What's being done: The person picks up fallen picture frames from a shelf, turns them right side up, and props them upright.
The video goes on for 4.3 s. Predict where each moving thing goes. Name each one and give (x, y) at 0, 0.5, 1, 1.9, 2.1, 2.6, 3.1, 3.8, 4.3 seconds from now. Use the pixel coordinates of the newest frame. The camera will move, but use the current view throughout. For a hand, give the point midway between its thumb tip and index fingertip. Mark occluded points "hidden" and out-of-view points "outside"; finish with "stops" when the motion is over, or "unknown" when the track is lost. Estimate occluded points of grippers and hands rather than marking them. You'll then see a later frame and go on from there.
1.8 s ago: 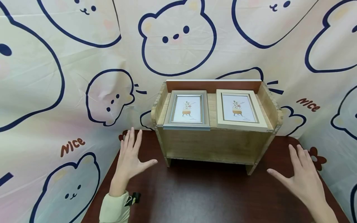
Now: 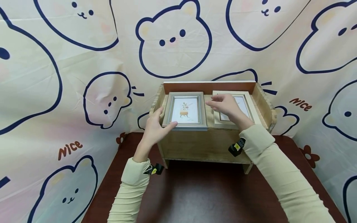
silver-gray picture frame: (185, 110) (184, 109) (185, 109) (186, 102) (186, 101) (185, 98) (185, 93) stops
left hand: (166, 114) (167, 115) (168, 116) (169, 114) (168, 113) (168, 114) (168, 110) (169, 108) (167, 105)
right hand: (205, 100) (199, 102) (199, 105) (202, 99) (202, 97) (201, 95) (202, 90) (203, 73) (201, 66)

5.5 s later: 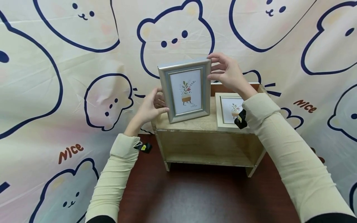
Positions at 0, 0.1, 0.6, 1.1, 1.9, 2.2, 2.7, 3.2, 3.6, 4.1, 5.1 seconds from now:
silver-gray picture frame: (186, 91) (186, 91) (187, 91) (186, 92) (185, 90) (184, 90) (187, 89) (188, 90) (188, 90) (181, 91) (179, 93)
left hand: (165, 100) (165, 101) (167, 104) (169, 105) (172, 106) (172, 109) (180, 108) (180, 102) (176, 102) (166, 104) (161, 107)
right hand: (203, 67) (203, 67) (201, 65) (189, 70) (175, 76) (175, 76) (180, 76) (182, 77) (182, 77) (171, 79) (165, 83)

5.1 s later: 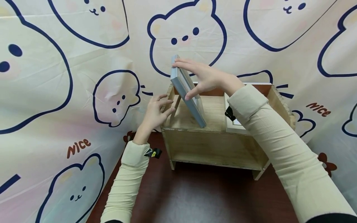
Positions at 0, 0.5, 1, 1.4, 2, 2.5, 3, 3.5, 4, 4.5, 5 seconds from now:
left hand: (170, 105) (171, 105) (170, 103) (171, 99) (187, 104) (179, 102) (175, 100) (175, 100) (174, 99) (170, 98) (168, 96)
right hand: (175, 81) (175, 80) (177, 81) (177, 81) (181, 80) (186, 79) (188, 75) (197, 68) (202, 69) (206, 75) (221, 79)

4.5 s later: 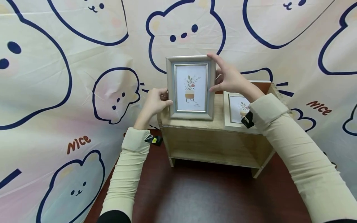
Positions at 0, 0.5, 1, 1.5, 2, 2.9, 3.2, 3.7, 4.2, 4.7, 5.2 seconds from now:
cream picture frame: (246, 110) (246, 110) (246, 110) (246, 110) (248, 110) (249, 102) (251, 98) (252, 92) (254, 91) stops
left hand: (168, 96) (166, 94) (205, 111) (227, 120) (227, 125) (226, 117) (227, 114) (224, 112) (224, 111) (226, 111) (231, 114)
right hand: (204, 72) (219, 76) (252, 91) (255, 91) (254, 96) (263, 89) (269, 84) (272, 78) (275, 75) (274, 72) (269, 70)

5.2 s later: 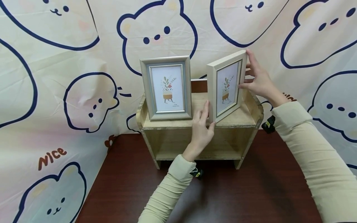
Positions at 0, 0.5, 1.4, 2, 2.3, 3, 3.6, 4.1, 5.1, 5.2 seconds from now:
cream picture frame: (227, 87) (227, 87) (224, 87) (225, 85) (224, 85) (222, 85) (218, 85) (214, 86) (223, 86) (223, 86)
left hand: (208, 111) (209, 112) (209, 113) (214, 114) (217, 114) (213, 103) (201, 101) (199, 103) (210, 101) (216, 101)
right hand: (238, 68) (232, 60) (218, 69) (224, 71) (224, 71) (222, 72) (215, 73) (208, 75) (215, 75) (216, 75)

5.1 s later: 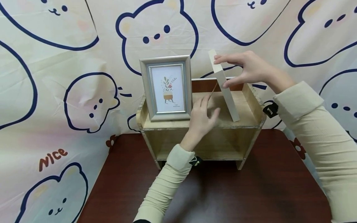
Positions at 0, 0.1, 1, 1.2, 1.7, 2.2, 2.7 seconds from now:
left hand: (211, 101) (217, 102) (221, 100) (218, 99) (223, 100) (223, 101) (207, 97)
right hand: (216, 75) (217, 75) (216, 74) (215, 73) (219, 62) (218, 63) (238, 64)

